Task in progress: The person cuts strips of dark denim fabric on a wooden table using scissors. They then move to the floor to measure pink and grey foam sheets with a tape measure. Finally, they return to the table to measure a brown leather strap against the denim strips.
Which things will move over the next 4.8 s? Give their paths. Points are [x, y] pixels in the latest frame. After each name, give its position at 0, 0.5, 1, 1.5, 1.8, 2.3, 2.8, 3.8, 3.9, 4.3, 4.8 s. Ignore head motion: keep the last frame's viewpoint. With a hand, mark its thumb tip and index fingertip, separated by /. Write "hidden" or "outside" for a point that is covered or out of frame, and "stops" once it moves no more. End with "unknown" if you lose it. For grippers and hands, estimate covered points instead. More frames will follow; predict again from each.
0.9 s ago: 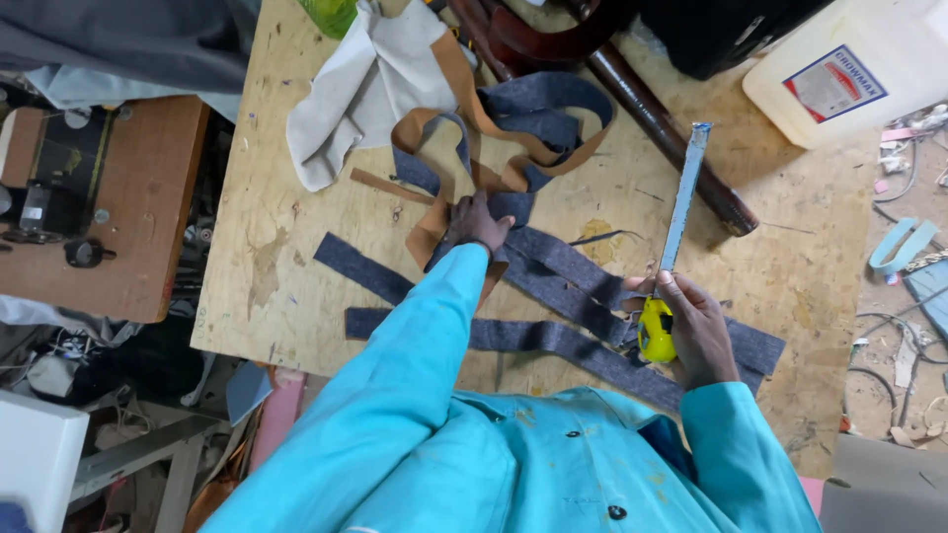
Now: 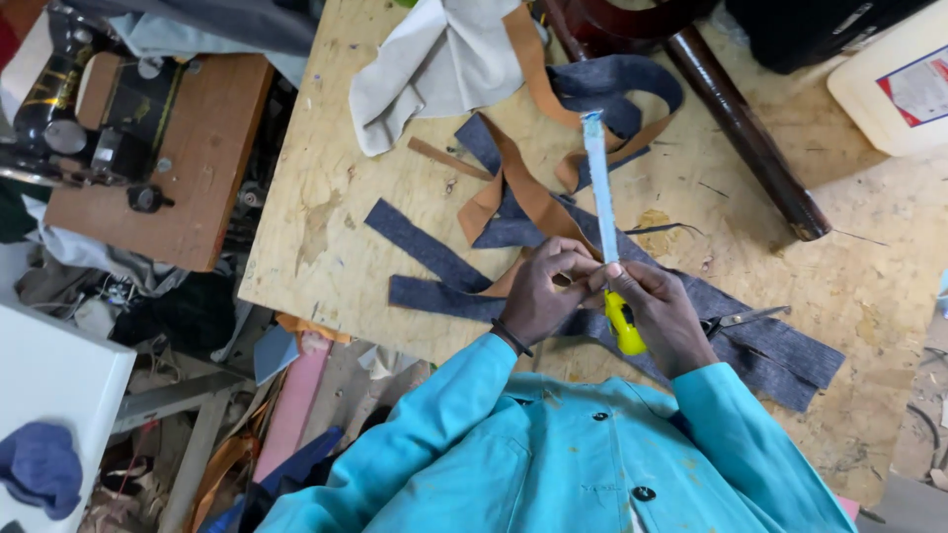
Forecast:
yellow tape measure: [622, 320] [672, 371] [777, 381] [708, 387] [701, 385] [690, 411] [651, 381] [711, 380] [720, 380] [709, 390] [689, 447]
brown leather strap with dark backing: [533, 207] [535, 257] [589, 247] [561, 276] [553, 279] [554, 303] [509, 313] [563, 358] [571, 356] [559, 341] [507, 333]
left hand: [595, 285]/[605, 266] [624, 318]/[643, 313] [670, 326]/[671, 310] [665, 352]/[664, 322] [638, 326]/[637, 317] [566, 291]/[568, 296] [482, 315]/[494, 302] [520, 339]/[510, 325] [521, 331]/[511, 317] [508, 292]/[500, 279] [429, 260]/[426, 251]
right hand: [603, 261]/[591, 285] [655, 319]/[635, 334] [810, 323]/[777, 340] [704, 323]/[687, 349] [676, 329]/[670, 358] [654, 370]/[651, 389] [613, 341]/[606, 352] [645, 341]/[641, 347] [652, 341]/[652, 350] [649, 343]/[660, 359] [642, 394]/[652, 412]

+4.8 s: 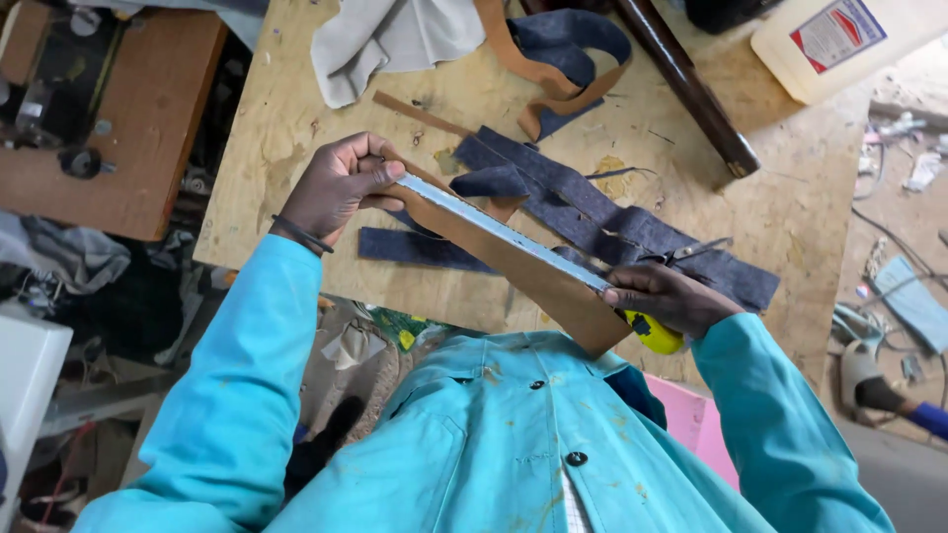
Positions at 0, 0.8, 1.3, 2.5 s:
yellow tape measure: [653, 329] [691, 369] [734, 369] [689, 328]
brown leather strap with dark backing: [481, 244] [472, 255] [486, 214] [533, 250]
left hand: [403, 166]/[400, 160] [368, 167]/[364, 164] [346, 99]/[346, 98] [594, 221]/[610, 205]
right hand: [608, 300]/[618, 318] [640, 326]/[654, 336] [685, 323]/[706, 344] [644, 275]/[648, 280]

